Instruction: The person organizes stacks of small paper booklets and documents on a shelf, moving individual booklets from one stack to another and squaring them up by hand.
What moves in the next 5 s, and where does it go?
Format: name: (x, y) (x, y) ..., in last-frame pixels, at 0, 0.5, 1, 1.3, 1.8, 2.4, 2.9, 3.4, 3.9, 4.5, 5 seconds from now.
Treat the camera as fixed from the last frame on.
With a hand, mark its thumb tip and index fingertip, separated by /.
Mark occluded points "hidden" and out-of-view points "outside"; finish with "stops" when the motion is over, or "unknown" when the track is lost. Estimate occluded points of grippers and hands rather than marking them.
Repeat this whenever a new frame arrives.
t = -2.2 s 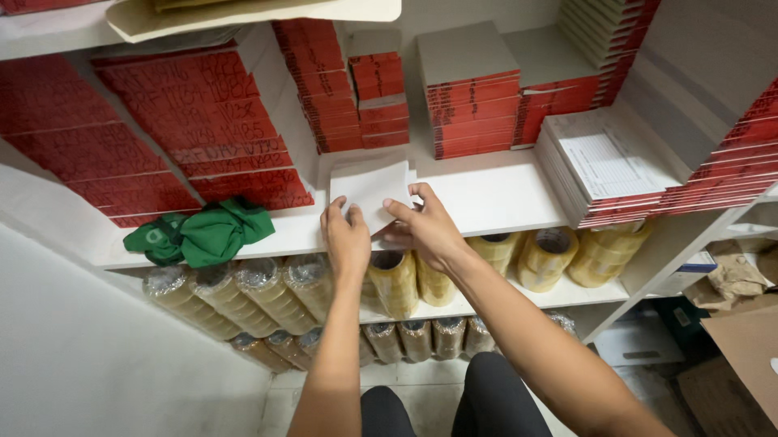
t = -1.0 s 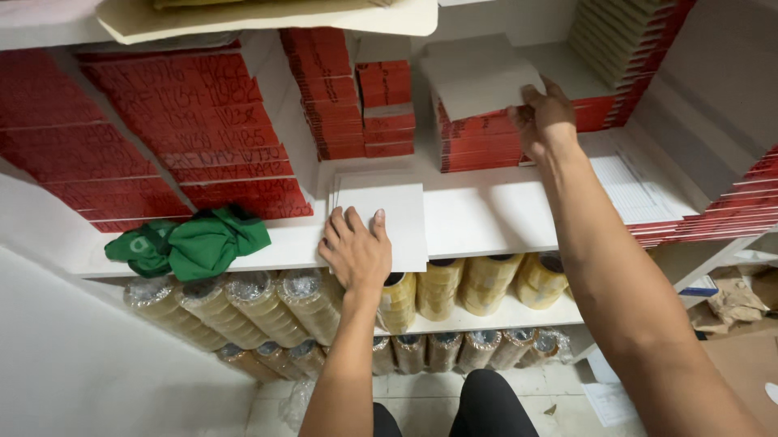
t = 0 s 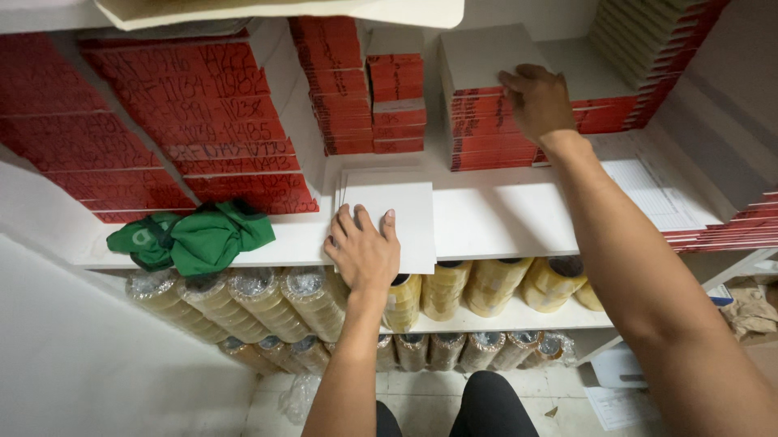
grey booklet with red spine: (391, 226) (391, 226) (391, 226) (410, 225) (435, 167) (510, 78) (500, 74) (497, 71) (500, 53) stops
left hand: (391, 221)/(359, 214) (390, 220)/(358, 214) (381, 238)/(358, 228) (400, 244)/(381, 239) (347, 212)/(344, 211) (360, 211)/(355, 220) stops
right hand: (510, 92)/(492, 80) (485, 131)/(501, 85) (431, 266)/(438, 270) (433, 243)/(447, 235) (483, 187)/(469, 163) (524, 86)/(531, 85) (497, 145)/(570, 100) (474, 140)/(479, 96) (481, 97)/(470, 83) (475, 94)/(465, 75) (455, 238)/(447, 229)

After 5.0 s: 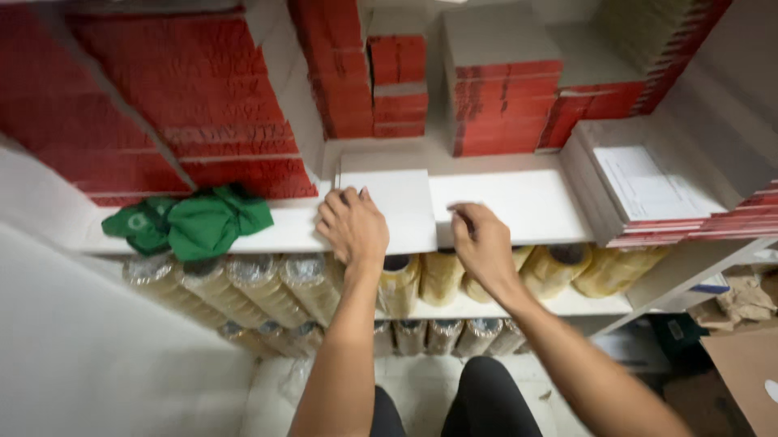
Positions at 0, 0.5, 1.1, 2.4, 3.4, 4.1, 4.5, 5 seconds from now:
grey booklet with red spine: (389, 211) (386, 208) (383, 200) (505, 39) (500, 27) stops
grey booklet with red spine: hidden hidden hidden (385, 210) (385, 210) (385, 210) (378, 205) (393, 185)
left hand: (364, 197)/(357, 203) (359, 214)/(350, 204) (348, 210)/(339, 204) (366, 191)/(357, 196) (370, 195)/(358, 197) (372, 193)/(358, 196) (350, 221)/(336, 223) (350, 208)/(338, 214)
right hand: (457, 222)/(449, 213) (444, 252)/(437, 247) (416, 196)/(415, 211) (522, 99)/(606, 67) (515, 68)/(500, 63) (427, 255)/(427, 246) (419, 235)/(416, 231) (421, 207)/(417, 195)

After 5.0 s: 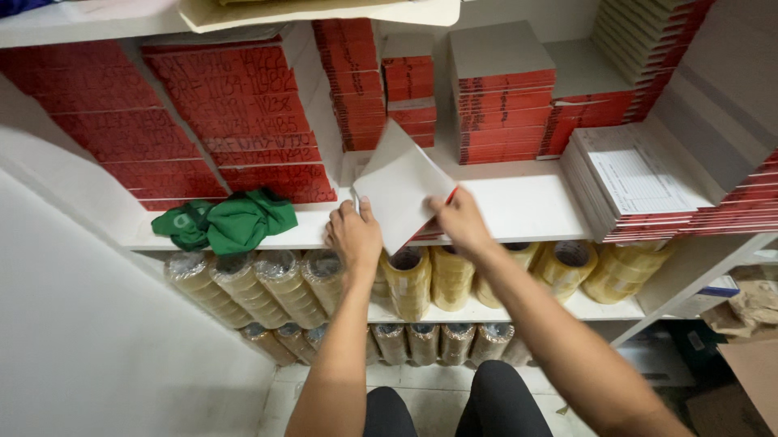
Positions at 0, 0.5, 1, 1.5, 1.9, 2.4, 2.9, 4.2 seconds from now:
grey booklet with red spine: (402, 187) (509, 56) (501, 67) (500, 64) (498, 45) stops
printed form booklet with red spine: hidden (397, 201) (397, 201) (397, 201) (397, 201) (397, 201) (397, 201) (385, 188)
left hand: (364, 208)/(353, 214) (400, 210)/(373, 205) (397, 216)/(371, 205) (398, 216)/(372, 203) (398, 216)/(372, 203) (399, 217)/(373, 204) (398, 215)/(373, 207) (389, 226)/(390, 219)
right hand: (427, 204)/(424, 194) (530, 74)/(537, 75) (518, 117)/(534, 66) (509, 118)/(488, 100) (514, 94)/(484, 73) (497, 81)/(480, 76) (482, 162)/(483, 155) (453, 219)/(452, 206)

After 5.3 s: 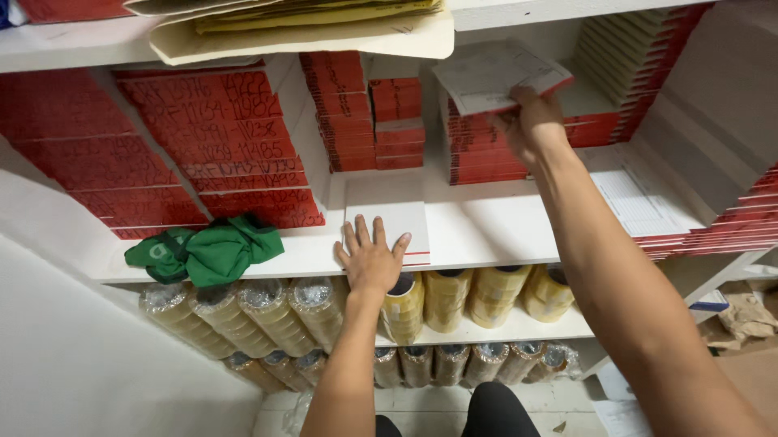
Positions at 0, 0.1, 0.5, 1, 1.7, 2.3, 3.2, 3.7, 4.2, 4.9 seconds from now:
printed form booklet with red spine: (498, 75) (496, 74) (492, 76) (489, 67) (485, 67) (486, 66) (490, 66) (490, 66) (490, 66) hidden
grey booklet with red spine: (387, 216) (387, 216) (387, 216) (387, 216) (387, 216) (387, 216) (387, 216) (390, 235) (424, 214) (502, 72)
left hand: (409, 241)/(379, 229) (407, 240)/(377, 223) (406, 241)/(377, 224) (407, 242)/(377, 225) (406, 242)/(376, 225) (406, 243)/(377, 225) (373, 245)/(367, 226) (378, 283)/(379, 261) (382, 249)/(367, 239) (414, 260)/(385, 245)
right hand: (511, 84)/(522, 77) (512, 84)/(506, 82) (492, 131)/(493, 104) (495, 101)/(489, 90) (488, 100)/(483, 90) (491, 104)/(485, 98) (433, 260)/(428, 258) (425, 244)/(425, 239) (462, 228)/(456, 202) (496, 108)/(500, 94)

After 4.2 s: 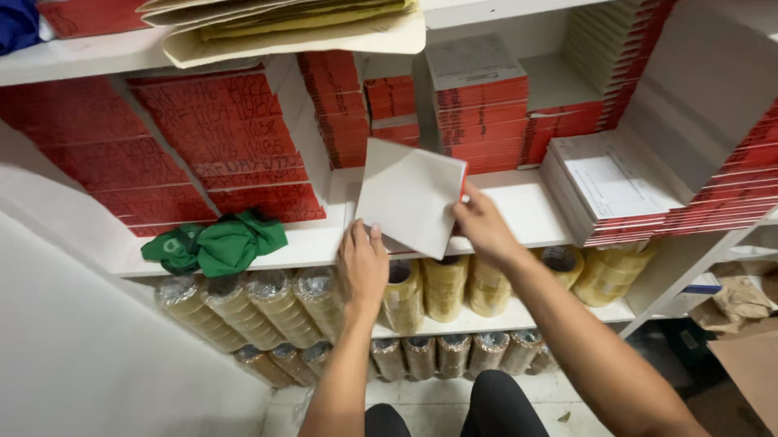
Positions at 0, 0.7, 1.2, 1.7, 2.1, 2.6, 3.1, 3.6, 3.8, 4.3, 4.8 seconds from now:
grey booklet with red spine: (410, 197) (480, 66) (470, 62) (468, 57) (471, 58) (471, 58) (471, 58) hidden hidden hidden hidden
grey booklet with red spine: hidden (382, 216) (382, 216) (382, 216) (382, 216) (379, 211) (414, 209) (486, 62) (479, 62) (476, 59) (476, 57)
left hand: (376, 235)/(363, 226) (408, 246)/(381, 233) (405, 245)/(379, 229) (405, 246)/(379, 230) (399, 268)/(385, 237) (385, 249)/(385, 242) (370, 248)/(368, 239) (399, 238)/(382, 230) (399, 241)/(379, 230) stops
right hand: (451, 213)/(445, 190) (478, 99)/(482, 86) (495, 104)/(473, 83) (479, 97)/(470, 76) (469, 194)/(476, 154) (411, 262)/(410, 268) (446, 223)/(438, 220) (502, 74)/(507, 79) (480, 82)/(499, 79) (477, 92)/(509, 61) (482, 89)/(494, 67)

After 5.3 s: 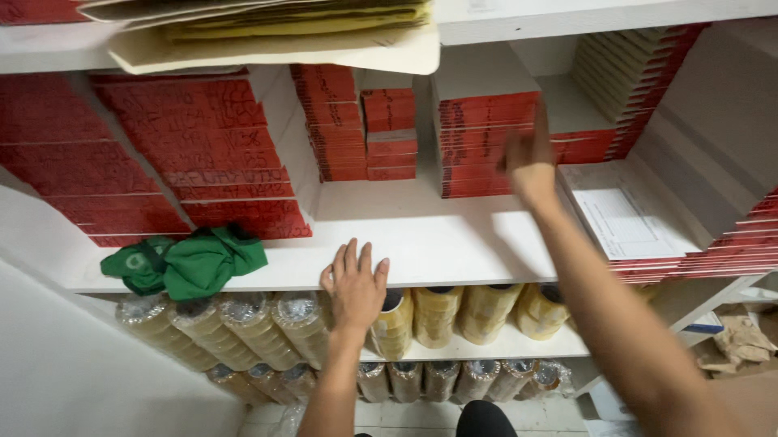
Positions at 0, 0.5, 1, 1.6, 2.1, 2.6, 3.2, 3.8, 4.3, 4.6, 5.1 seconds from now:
left hand: (388, 267)/(371, 253) (397, 245)/(375, 232) (442, 129)/(431, 110) (445, 114)/(432, 95) (446, 100)/(430, 92) (424, 121)/(427, 94) (467, 147)/(447, 116) (470, 143)/(458, 124) (470, 140)/(457, 121) (473, 143)/(453, 125) (472, 143)/(452, 130)
right hand: (514, 139)/(541, 109) (494, 202)/(500, 198) (499, 199)/(512, 172) (550, 136)/(561, 119) (530, 114)/(536, 98) (539, 111)/(522, 110) (534, 115)/(534, 110) (526, 116)/(527, 104) (529, 118)/(531, 104) (578, 128)/(585, 111) (557, 110)/(545, 91)

